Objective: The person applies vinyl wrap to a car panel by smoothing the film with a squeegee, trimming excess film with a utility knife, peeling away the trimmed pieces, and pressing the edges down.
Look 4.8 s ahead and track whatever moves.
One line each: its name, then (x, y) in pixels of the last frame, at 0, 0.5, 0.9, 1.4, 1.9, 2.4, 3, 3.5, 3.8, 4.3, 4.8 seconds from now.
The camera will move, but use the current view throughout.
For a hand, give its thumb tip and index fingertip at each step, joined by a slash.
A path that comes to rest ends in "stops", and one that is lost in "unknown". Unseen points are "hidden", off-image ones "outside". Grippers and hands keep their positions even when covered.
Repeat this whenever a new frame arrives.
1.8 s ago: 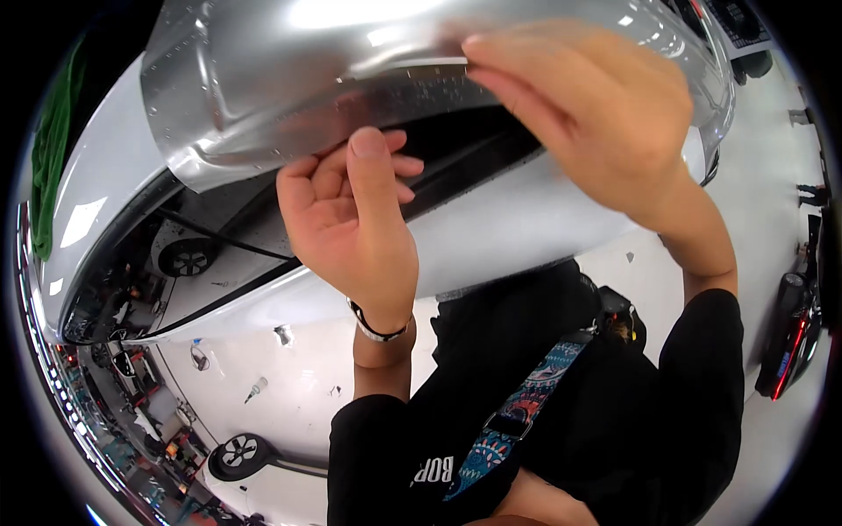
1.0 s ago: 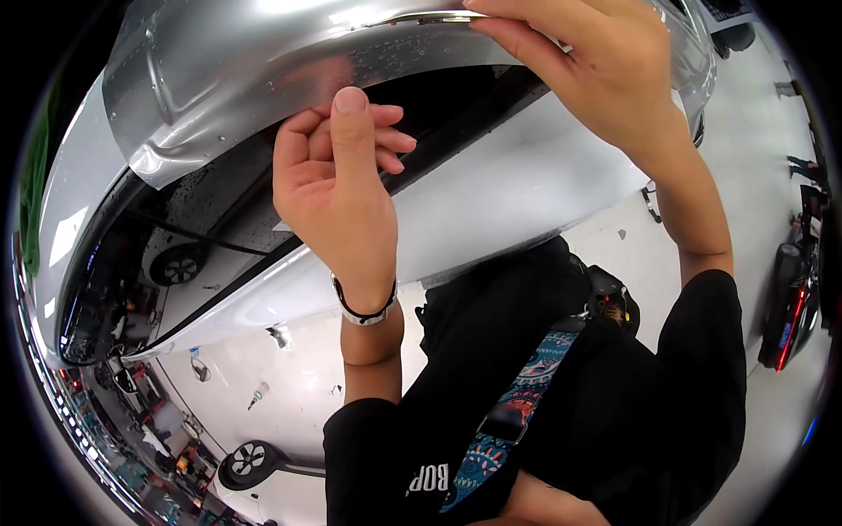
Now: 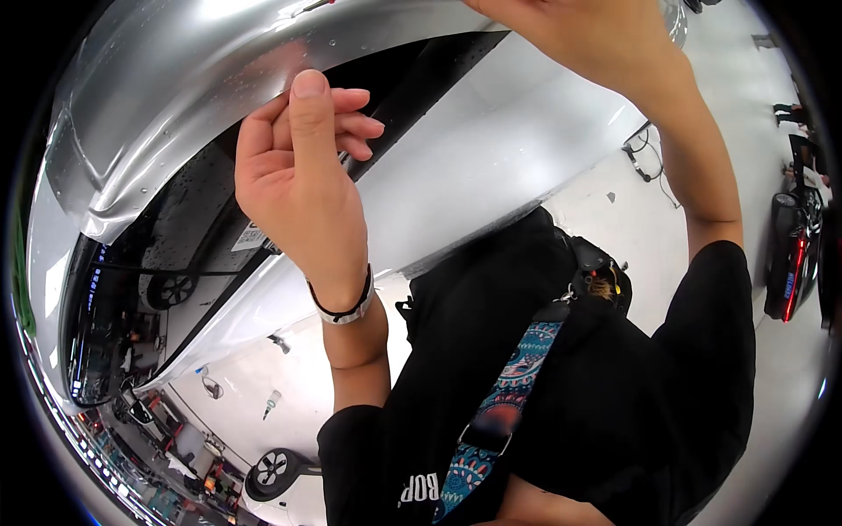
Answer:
silver utility knife: (318, 5) outside outside (455, 6) (485, 20) (508, 33) (527, 23) (502, 21) (491, 20) (490, 14) (510, 13)
long narrow strip of silver film: (313, 60) (333, 58) (348, 57) (361, 66) (373, 63) (398, 42) stops
right hand: outside outside outside (535, 5)/outside unknown

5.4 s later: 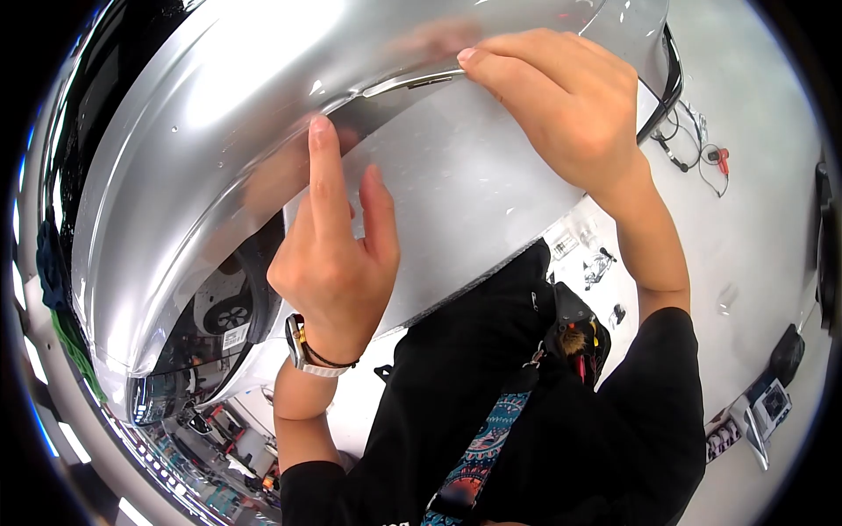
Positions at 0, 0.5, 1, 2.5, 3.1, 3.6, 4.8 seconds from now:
silver utility knife: (432, 76) (452, 66) (470, 56) (533, 55) (546, 65) (553, 69) (489, 104)
left hand: (363, 177)/(315, 120) (368, 168)/(334, 99) (380, 155)/(360, 79) (430, 140)/(436, 62) (443, 139)/(452, 66) (452, 139)/(463, 69) (455, 90)/(485, 106)
right hand: (487, 77)/(472, 60) (497, 66)/(492, 52) (512, 60)/(507, 43) (566, 60)/(571, 47) (575, 61)/(582, 57) (577, 62)/(585, 64) (549, 136)/(527, 96)

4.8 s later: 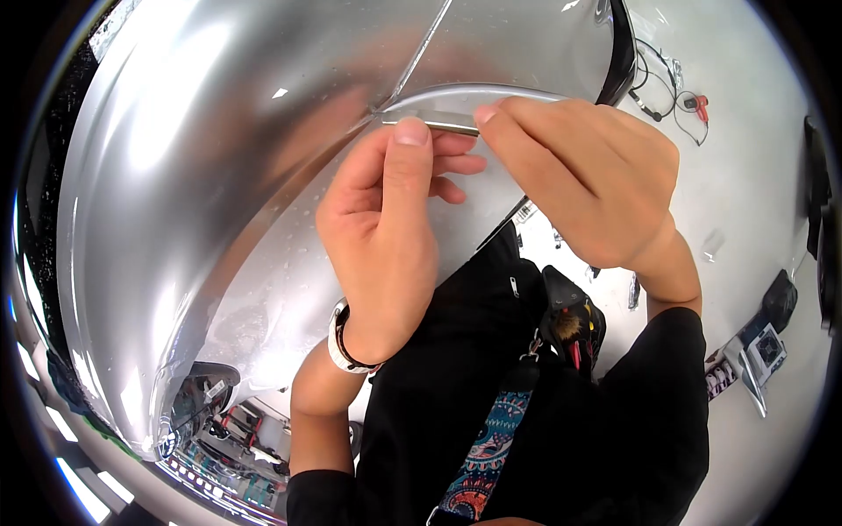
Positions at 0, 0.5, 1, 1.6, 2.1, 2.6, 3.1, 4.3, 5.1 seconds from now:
silver utility knife: (454, 129) (456, 123) (584, 106) (691, 190) (694, 218) (649, 149) (616, 126) (335, 373) (325, 364)
long narrow strip of silver film: (270, 213) (270, 213) (211, 308) (202, 265) (190, 267) (200, 284) (211, 276) (239, 300) (197, 335)
left hand: (407, 123)/(449, 129) (424, 139)/(448, 135) (365, 172)/(371, 154) (368, 101)/(362, 100) (359, 96)/(359, 94) (345, 171)/(341, 172) (317, 234)/(319, 235) (259, 356)/(277, 340) (236, 384)/(245, 379)
right hand: (531, 162)/(504, 119) (536, 142)/(509, 117) (605, 142)/(612, 126) (691, 216)/(711, 210) (689, 242)/(708, 238) (667, 192)/(686, 180) (613, 167)/(624, 144) (327, 391)/(332, 381) (312, 369)/(288, 350)

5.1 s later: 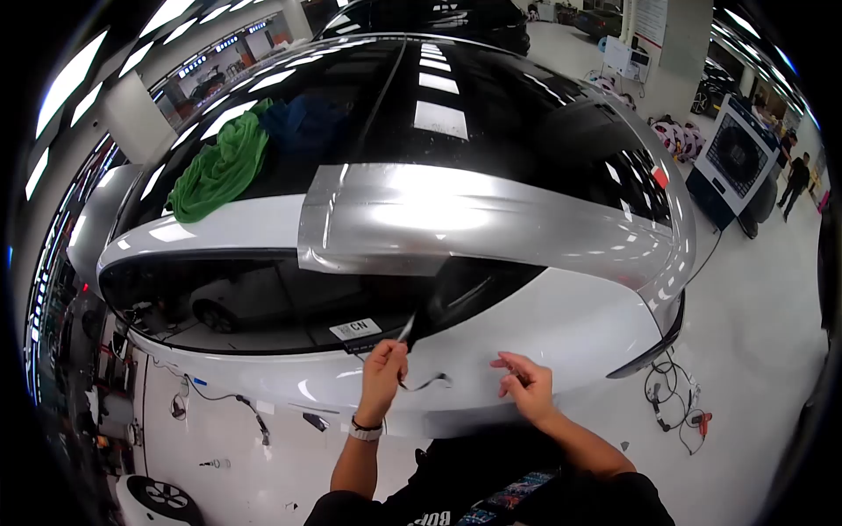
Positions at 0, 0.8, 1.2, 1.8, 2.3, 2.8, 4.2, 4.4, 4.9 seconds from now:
silver utility knife: (518, 375) (559, 291) (371, 152) (322, 223) (322, 226) (314, 225) (328, 178) (332, 172) (340, 165)
long narrow strip of silver film: (428, 296) (275, 320) (283, 286) hidden hidden hidden hidden hidden hidden
left hand: (400, 345)/(406, 351) (233, 374)/(242, 376) (313, 284)/(273, 270) (319, 265)/(309, 264) stops
right hand: (503, 375)/(500, 354) (560, 295)/(539, 288) (393, 152)/(374, 148) (334, 200)/(319, 205) (333, 202)/(318, 206) (324, 206)/(308, 213) (337, 162)/(324, 167) (339, 159)/(327, 166) (349, 151)/(336, 157)

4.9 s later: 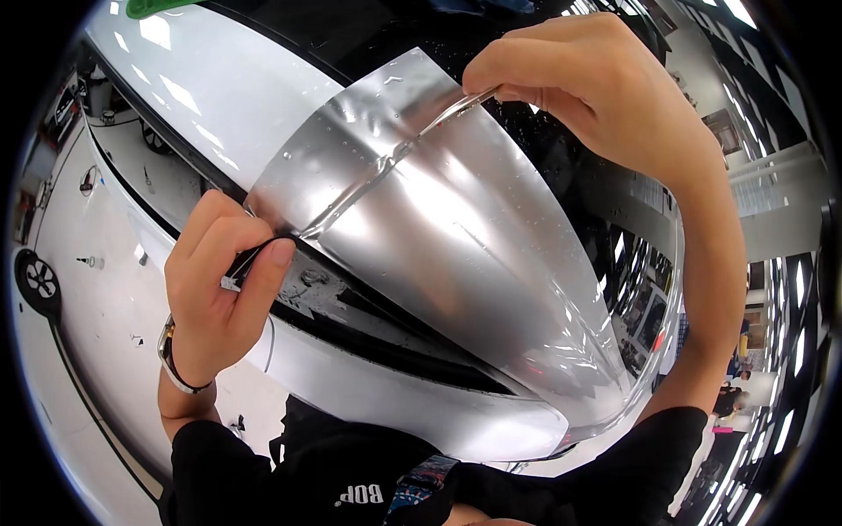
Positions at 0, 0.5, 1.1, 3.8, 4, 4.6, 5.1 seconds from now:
silver utility knife: (471, 100) (492, 86) (531, 73) (679, 363) (633, 383) (558, 268) (596, 296)
red squeegee: (658, 342) (658, 342) (658, 342) (650, 351) (607, 385) (529, 314) (568, 326)
wide end piece of silver film: (349, 142) (367, 133) (350, 150) hidden hidden hidden hidden
left hand: (280, 240)/(268, 242) (248, 192)/(231, 211) (449, 53)/(466, 33) (154, 43)/(154, 20) (215, 22)/(216, 4) (226, 43)/(224, 14) (227, 45)/(227, 13)
right hand: (510, 91)/(484, 82) (539, 84)/(514, 71) (589, 86)/(571, 63) (656, 366)/(652, 364) (614, 389)/(617, 389) (525, 309)/(528, 323) (576, 319)/(582, 324)

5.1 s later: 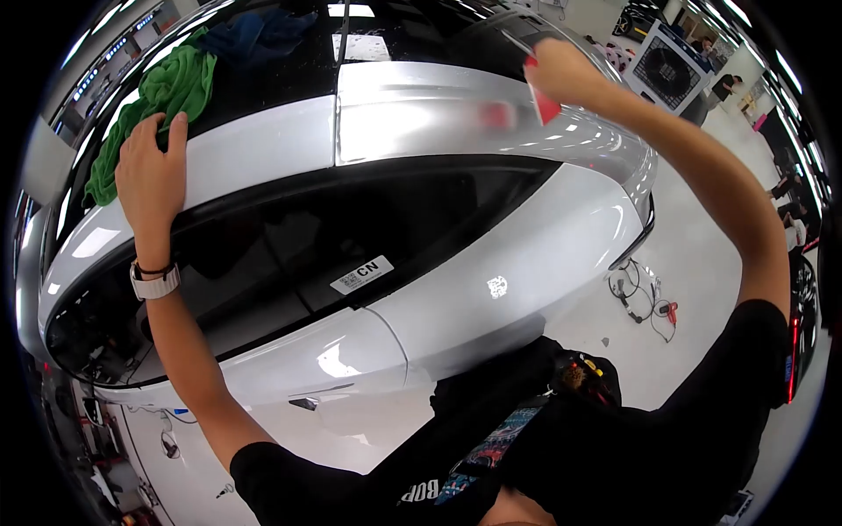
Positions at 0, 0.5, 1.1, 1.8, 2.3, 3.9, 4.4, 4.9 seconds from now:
silver utility knife: (520, 46) (452, 93) hidden hidden (637, 170) hidden hidden (662, 159)
red squeegee: (542, 95) (451, 137) (549, 149) (611, 181) (630, 173) hidden hidden (654, 154)
left hand: (179, 118)/(159, 116) (178, 118)/(159, 117) (173, 120)/(159, 117) (187, 144)/(144, 145) (515, 66)/(491, 46) unknown
right hand: (527, 67)/(537, 71) (434, 115)/(442, 113) (551, 131)/(555, 135) (614, 169)/(608, 171) (635, 165)/(629, 163) unknown

